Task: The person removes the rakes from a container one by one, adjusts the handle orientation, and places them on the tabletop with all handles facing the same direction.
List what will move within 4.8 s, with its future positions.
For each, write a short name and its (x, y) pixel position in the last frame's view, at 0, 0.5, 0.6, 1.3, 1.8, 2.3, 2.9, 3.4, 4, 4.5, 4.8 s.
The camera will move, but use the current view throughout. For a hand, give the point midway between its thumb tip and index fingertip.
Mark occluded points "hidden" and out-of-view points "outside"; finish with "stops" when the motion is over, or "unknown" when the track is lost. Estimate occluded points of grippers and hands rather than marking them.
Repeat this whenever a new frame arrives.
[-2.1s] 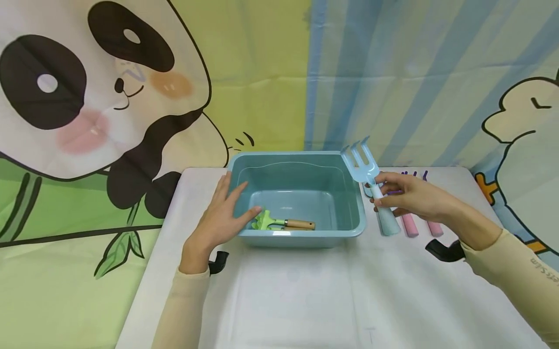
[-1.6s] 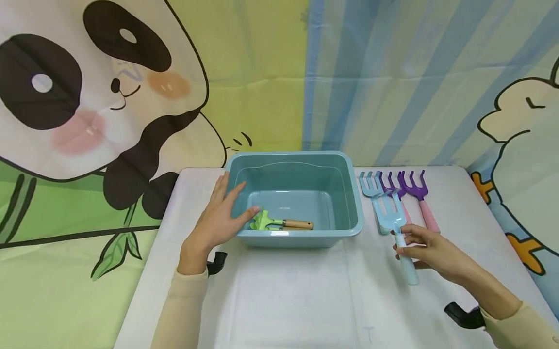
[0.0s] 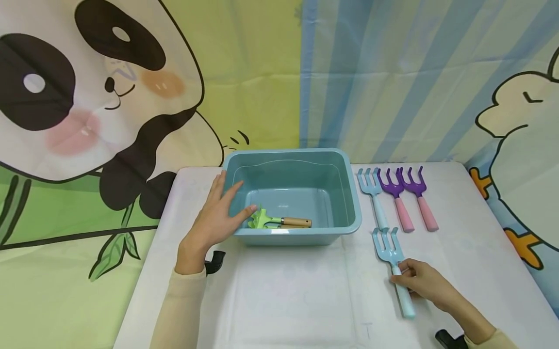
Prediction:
light blue hand rake: (395, 270) (393, 270) (393, 270) (385, 279) stops
green rake with wooden handle: (281, 221) (281, 221) (281, 221) (281, 221) (281, 221) (281, 221) (281, 221) (278, 222) (279, 225) (285, 218) (284, 208)
right hand: (394, 276) (393, 275) (393, 275) (379, 214) (310, 178) (273, 191) (280, 221) (280, 226) (284, 231) (286, 221) (285, 211)

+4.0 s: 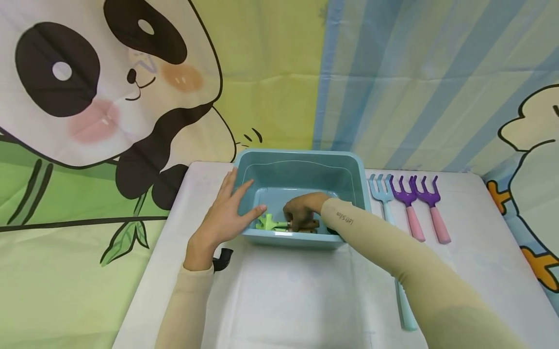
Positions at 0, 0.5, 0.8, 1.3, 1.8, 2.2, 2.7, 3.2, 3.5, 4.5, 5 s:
green rake with wooden handle: (288, 225) (295, 219) (295, 208) (303, 193) (323, 181) (362, 189) (400, 220) (428, 249) (434, 270) (432, 273) (431, 274)
right hand: (293, 231) (295, 221) (295, 212) (305, 200) (324, 189) (362, 197) (399, 227) (424, 255) (430, 273) stops

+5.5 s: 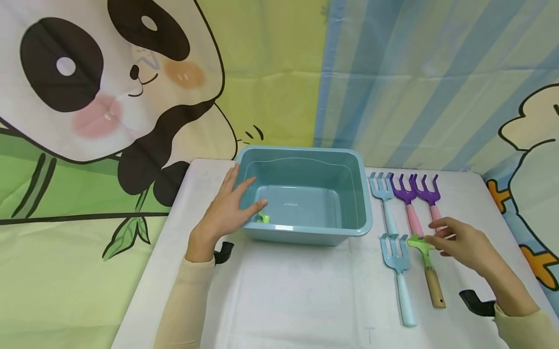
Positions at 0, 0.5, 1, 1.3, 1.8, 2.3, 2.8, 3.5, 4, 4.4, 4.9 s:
green rake with wooden handle: (264, 219) (264, 219) (264, 219) (264, 219) (264, 219) (264, 219) (265, 220) (267, 221) (286, 222) (287, 210) (285, 197)
right hand: (425, 235) (366, 184) (298, 186) (278, 197) (282, 221) (288, 231) (287, 233) (288, 234) (290, 227) (287, 214) (286, 204)

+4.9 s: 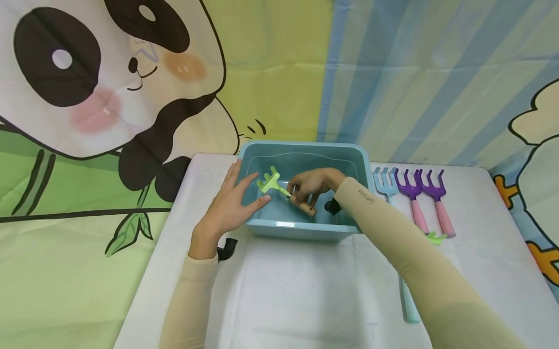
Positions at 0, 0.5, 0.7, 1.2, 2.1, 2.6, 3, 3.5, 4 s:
green rake with wooden handle: (288, 194) (305, 176) (319, 168) (369, 173) (465, 245) (479, 270) (473, 273) (470, 274) (468, 273)
right hand: (289, 200) (306, 179) (320, 174) (372, 181) (463, 252) (478, 279) (474, 281) (470, 281) (467, 281)

